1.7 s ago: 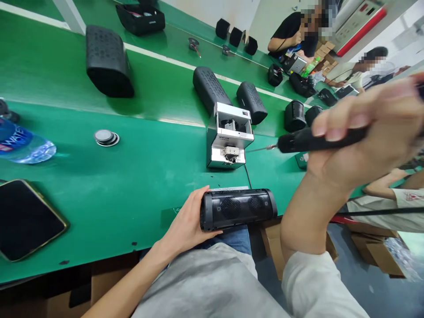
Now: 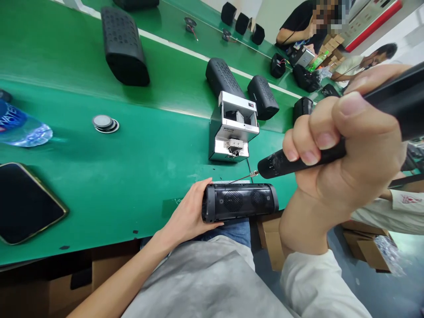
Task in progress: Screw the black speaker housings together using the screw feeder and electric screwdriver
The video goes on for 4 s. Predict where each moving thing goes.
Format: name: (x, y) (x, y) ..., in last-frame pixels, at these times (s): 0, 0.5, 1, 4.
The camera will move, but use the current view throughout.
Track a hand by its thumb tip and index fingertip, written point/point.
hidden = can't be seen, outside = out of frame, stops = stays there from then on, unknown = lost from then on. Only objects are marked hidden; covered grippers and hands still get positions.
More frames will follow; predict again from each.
black electric screwdriver: (351, 133) (310, 150) (280, 163) (401, 148)
left hand: (219, 219)/(212, 179) (206, 199)/(204, 182) (227, 229)/(216, 180) (217, 217)/(209, 178)

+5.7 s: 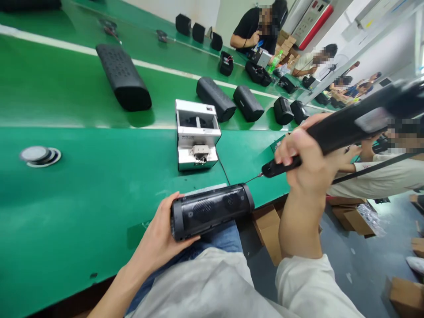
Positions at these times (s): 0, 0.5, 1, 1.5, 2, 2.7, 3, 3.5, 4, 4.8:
black electric screwdriver: (341, 131) (302, 154) (304, 150) (288, 71) (259, 74) (263, 85) (260, 94) (234, 189) hidden hidden
black speaker housing with grille: (212, 210) (208, 212) (204, 213) (213, 212) (214, 211) (213, 211) (214, 212) (213, 213) (210, 216) (208, 216)
right hand: (286, 134)/(300, 134) (273, 147)/(277, 156) (281, 148)/(284, 147) (228, 52)/(242, 90) (214, 66)/(226, 88) (211, 71)/(231, 95) (203, 85)/(231, 100) unknown

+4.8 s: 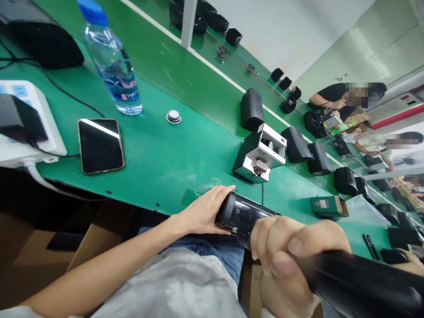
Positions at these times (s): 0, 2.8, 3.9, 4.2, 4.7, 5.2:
black electric screwdriver: (338, 272) (404, 202) outside outside (363, 272) (422, 242)
right hand: (266, 259)/(292, 244) outside outside (405, 291)/outside (340, 260)/(369, 269) outside

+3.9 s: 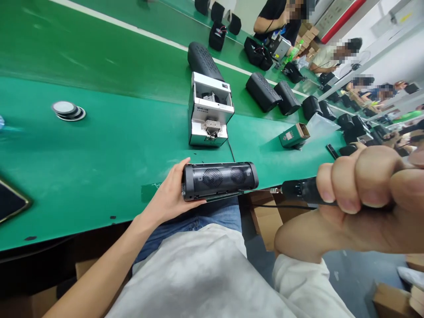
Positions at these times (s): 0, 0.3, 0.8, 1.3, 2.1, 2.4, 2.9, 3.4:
black electric screwdriver: (358, 190) (334, 190) (296, 181) (333, 128) (317, 41) (404, 163) (418, 185) (371, 188)
left hand: (204, 197)/(191, 158) (204, 198)/(191, 158) (206, 200)/(190, 154) (205, 200)/(191, 158) (203, 198)/(191, 157) (203, 196)/(190, 157) (201, 194)/(188, 158) (194, 194)/(183, 162)
right hand: (378, 182)/outside (319, 182)/(355, 174) (280, 181)/(298, 177) (362, 93)/(377, 91) (264, 41)/(277, 52) (409, 141)/outside (360, 169)/(392, 168) (315, 173)/(326, 178)

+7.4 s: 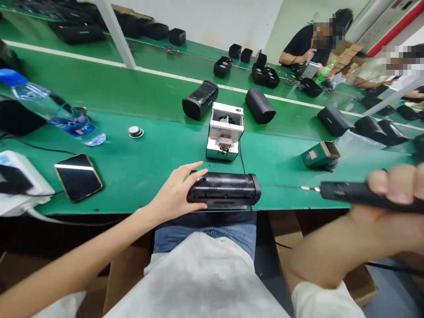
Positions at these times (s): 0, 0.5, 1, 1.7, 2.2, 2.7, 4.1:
black electric screwdriver: hidden (272, 75) (261, 82) (182, 75) (203, 104) (196, 110) (267, 56)
left hand: (204, 203)/(209, 173) (204, 209)/(198, 168) (207, 209)/(198, 166) (207, 211)/(198, 167) (207, 215)/(203, 174) unknown

